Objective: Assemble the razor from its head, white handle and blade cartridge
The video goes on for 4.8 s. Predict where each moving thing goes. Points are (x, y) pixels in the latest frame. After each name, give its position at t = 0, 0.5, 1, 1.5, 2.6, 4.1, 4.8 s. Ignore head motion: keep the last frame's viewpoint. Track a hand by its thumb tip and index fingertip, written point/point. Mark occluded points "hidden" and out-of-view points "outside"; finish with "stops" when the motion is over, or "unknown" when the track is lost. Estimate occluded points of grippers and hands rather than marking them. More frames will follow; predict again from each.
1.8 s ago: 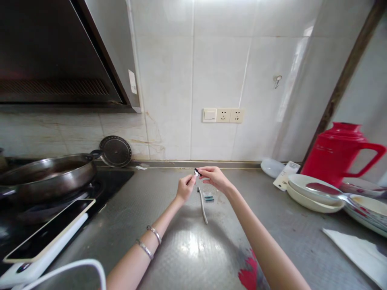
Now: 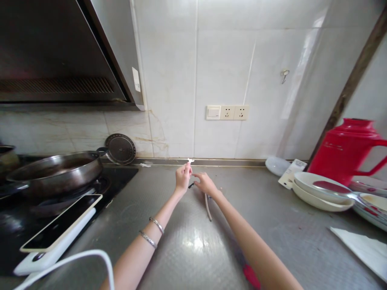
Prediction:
black and white razor handle: (188, 165) (189, 166) (190, 164) (196, 166) (204, 172) stops
white toothbrush with dark bristles: (207, 205) (206, 203) (208, 194) (232, 157) (229, 163) stops
left hand: (189, 163)/(191, 173) (190, 164)/(192, 174) (189, 161)/(194, 168) (203, 168)/(199, 165) (212, 178)/(203, 173) stops

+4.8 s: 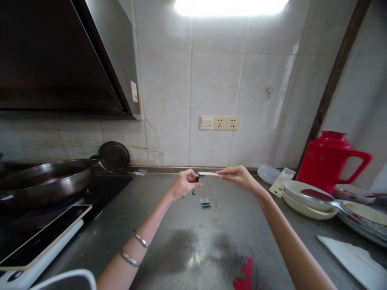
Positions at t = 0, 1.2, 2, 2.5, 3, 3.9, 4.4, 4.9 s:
black and white razor handle: (196, 181) (193, 182) (195, 183) (184, 173) (184, 171) (186, 171) (187, 170) (190, 171)
white toothbrush with dark bristles: (218, 175) (215, 174) (216, 175) (210, 172) (199, 179) (201, 180) (201, 181) (203, 176)
left hand: (204, 186)/(196, 182) (201, 184)/(192, 180) (201, 185)/(194, 181) (190, 174)/(188, 176) (188, 171)/(189, 175) (190, 170)/(191, 175) (191, 170)/(191, 174) (195, 169)/(194, 174)
right hand: (221, 177)/(216, 174) (216, 177)/(212, 173) (218, 177)/(214, 174) (208, 173)/(205, 166) (199, 180)/(197, 170) (199, 178)/(198, 168) (197, 179)/(201, 170) (201, 179)/(201, 167)

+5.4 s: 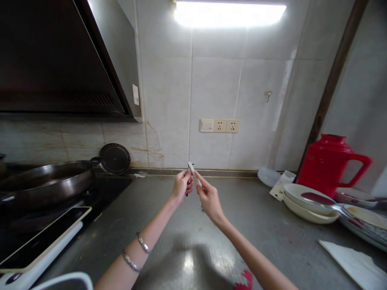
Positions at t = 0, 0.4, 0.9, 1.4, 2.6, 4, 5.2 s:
black and white razor handle: (189, 173) (188, 178) (197, 178) (199, 179) (193, 179) (197, 181) (197, 185)
white toothbrush with dark bristles: (197, 182) (216, 171) (218, 175) (220, 177) (213, 178) (207, 204) (226, 177)
left hand: (193, 171)/(191, 176) (193, 170)/(196, 172) (198, 175)/(199, 185) (200, 177)/(198, 189) (191, 170)/(193, 188) (198, 174)/(196, 191) (197, 175)/(193, 192)
right hand: (198, 185)/(195, 173) (218, 170)/(207, 174) (219, 170)/(223, 185) (220, 171)/(223, 186) (211, 175)/(208, 179) (208, 195)/(204, 210) (220, 169)/(230, 184)

